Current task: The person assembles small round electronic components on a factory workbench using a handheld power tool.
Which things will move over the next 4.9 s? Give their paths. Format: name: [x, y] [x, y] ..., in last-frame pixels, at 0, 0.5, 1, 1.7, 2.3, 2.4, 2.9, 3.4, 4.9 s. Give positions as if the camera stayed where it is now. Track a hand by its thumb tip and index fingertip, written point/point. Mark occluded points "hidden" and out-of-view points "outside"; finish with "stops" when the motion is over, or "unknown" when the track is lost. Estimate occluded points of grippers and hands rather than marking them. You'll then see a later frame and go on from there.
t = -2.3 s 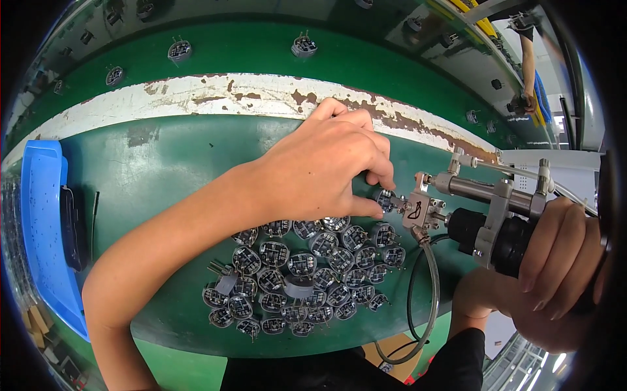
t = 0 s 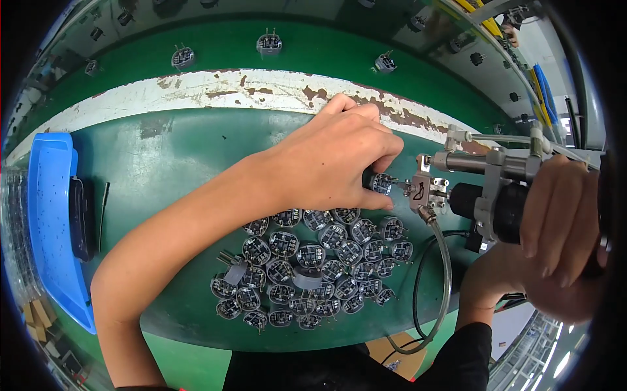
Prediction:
black and green power screwdriver: [500, 208] [557, 207] [562, 220] [526, 175] [505, 164] [546, 219] [519, 178] [505, 171] [530, 181]
round pronged circuit module: [381, 183] [384, 196] stops
round pronged circuit module: [385, 64] [385, 64] [388, 146] [393, 163] [383, 158] [393, 159] [389, 155] [386, 154] [402, 159]
left hand: [376, 205]/[365, 171] [409, 91]/[384, 56] [383, 161]/[396, 143] [378, 178]/[382, 152] [378, 176]/[384, 147] [382, 179]/[387, 150] [379, 176]/[383, 146] [379, 175]/[382, 144] [393, 172]/[395, 145]

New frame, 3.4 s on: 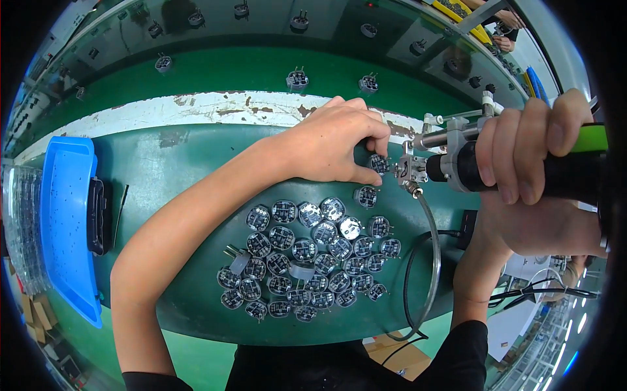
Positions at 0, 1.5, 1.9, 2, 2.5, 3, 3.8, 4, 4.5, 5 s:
black and green power screwdriver: [472, 166] [492, 170] [527, 184] [527, 181] [547, 168] [547, 171] [553, 173] [547, 177] [494, 169] [474, 159]
round pronged circuit module: [378, 164] [393, 168] [394, 165] [393, 162] [335, 114] hidden hidden hidden hidden hidden
round pronged circuit module: [297, 79] [297, 79] [297, 79] [297, 79] [297, 79] [297, 79] [396, 99] [390, 126] [384, 170] [384, 170]
left hand: [372, 183]/[373, 155] [384, 180]/[386, 156] [394, 179]/[388, 160] [394, 177]/[388, 159] [340, 142]/[325, 108] [41, 129]/[34, 114] [402, 115]/[395, 97] [391, 144]/[398, 122] [378, 190]/[380, 163] [378, 190]/[370, 159]

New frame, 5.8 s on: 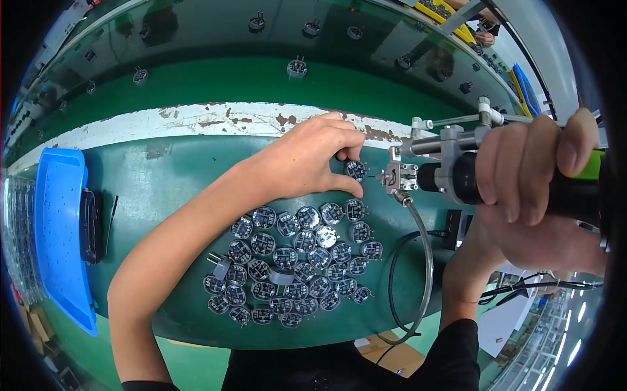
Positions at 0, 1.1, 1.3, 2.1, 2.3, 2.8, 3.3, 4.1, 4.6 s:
black and green power screwdriver: [467, 178] [517, 209] [509, 199] [449, 166] [448, 165] [504, 215] [461, 187] [483, 191] [521, 217]
round pronged circuit module: [356, 170] [315, 193] stops
round pronged circuit module: [297, 68] [297, 68] [336, 74] [368, 178] [370, 177] [368, 176] [365, 173] [356, 176] [359, 210]
round pronged circuit module: [140, 75] [140, 75] [140, 75] [140, 75] [140, 75] [140, 75] [140, 75] [140, 75] [254, 58]
left hand: [356, 195]/[346, 162] [330, 92]/[312, 75] [344, 85]/[329, 68] [361, 192]/[356, 166] [360, 193]/[357, 165] [360, 190]/[359, 164] [360, 190]/[353, 162] [353, 193]/[352, 162] [264, 70]/[243, 57]

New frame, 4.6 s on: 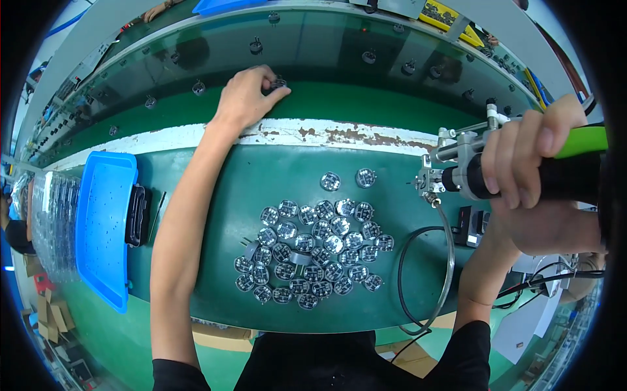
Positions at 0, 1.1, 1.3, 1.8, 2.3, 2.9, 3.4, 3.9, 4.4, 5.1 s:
black and green power screwdriver: [482, 176] [417, 152] [414, 147] [453, 175] [431, 165] [472, 185] [503, 167] [464, 166] [431, 150] [455, 154]
round pronged circuit module: [277, 85] [375, 177] [376, 177] [374, 177] [375, 178] [367, 181] [366, 203] stops
round pronged circuit module: [199, 88] [199, 88] [199, 88] [199, 88] [199, 88] [199, 88] [267, 79] [383, 176] [383, 177] [382, 183]
left hand: [289, 93]/[272, 83] [371, 195]/[366, 171] [370, 194]/[370, 170] [369, 192]/[371, 171] [369, 191]/[370, 171] [359, 190]/[373, 173] [275, 88]/[263, 77] [375, 193]/[376, 171] [374, 195]/[376, 172] [383, 178]/[378, 171]

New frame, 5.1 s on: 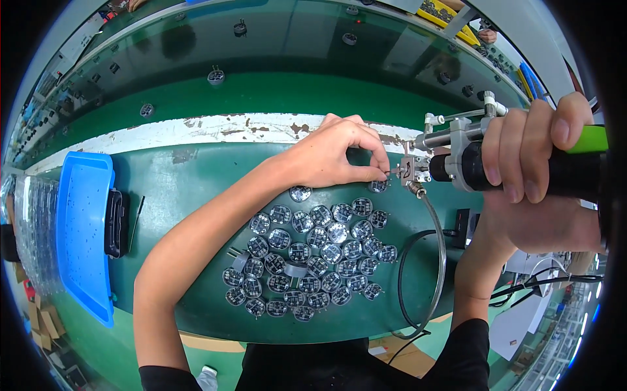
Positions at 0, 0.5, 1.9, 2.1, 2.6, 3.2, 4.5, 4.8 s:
black and green power screwdriver: [475, 166] [470, 165] [493, 195] [467, 182] [460, 172] [505, 202] [467, 156] [462, 153]
round pronged circuit module: [379, 185] [379, 185] [378, 180] [375, 179] [378, 180] [378, 191] [376, 211] [376, 211]
round pronged circuit module: [216, 76] [216, 76] [216, 76] [216, 76] [216, 76] [216, 76] [387, 182] [387, 181]
left hand: [379, 179]/[373, 171] [376, 178]/[376, 170] [365, 193]/[363, 172] [364, 193]/[363, 172] [365, 193]/[364, 172] [361, 200]/[362, 172] [374, 198]/[373, 173] [375, 197]/[372, 169]

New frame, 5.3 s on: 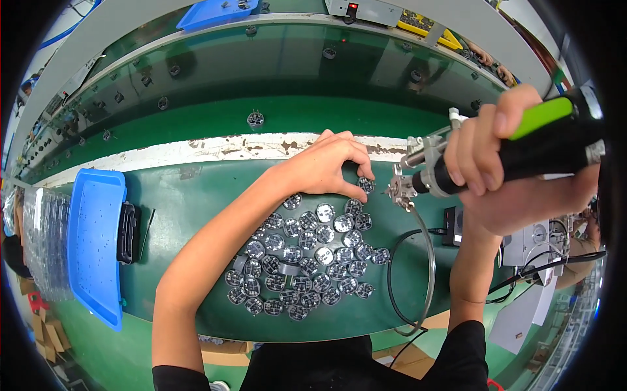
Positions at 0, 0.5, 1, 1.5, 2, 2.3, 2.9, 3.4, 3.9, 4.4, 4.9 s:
black and green power screwdriver: [453, 173] [418, 158] [434, 168] [463, 172] [446, 164] [431, 159] [401, 149] [409, 151] [419, 164] [414, 162] [463, 193]
round pronged circuit module: [366, 184] [361, 183] [351, 185] [349, 210] stops
round pronged circuit module: [256, 119] [256, 119] [256, 119] [286, 117] [357, 167] [364, 183] [360, 184] [358, 185] [364, 186] [365, 186] [355, 182]
left hand: [355, 204]/[356, 183] [355, 202]/[355, 180] [350, 202]/[356, 180] [293, 122]/[279, 112] [352, 179]/[355, 162] [358, 199]/[358, 181] [358, 200]/[354, 179] [356, 199]/[356, 180] [359, 201]/[357, 182] [359, 201]/[356, 181] [329, 149]/[321, 131]
right hand: [598, 182]/[499, 112] [575, 160]/[445, 107] [601, 189]/[487, 116] unknown

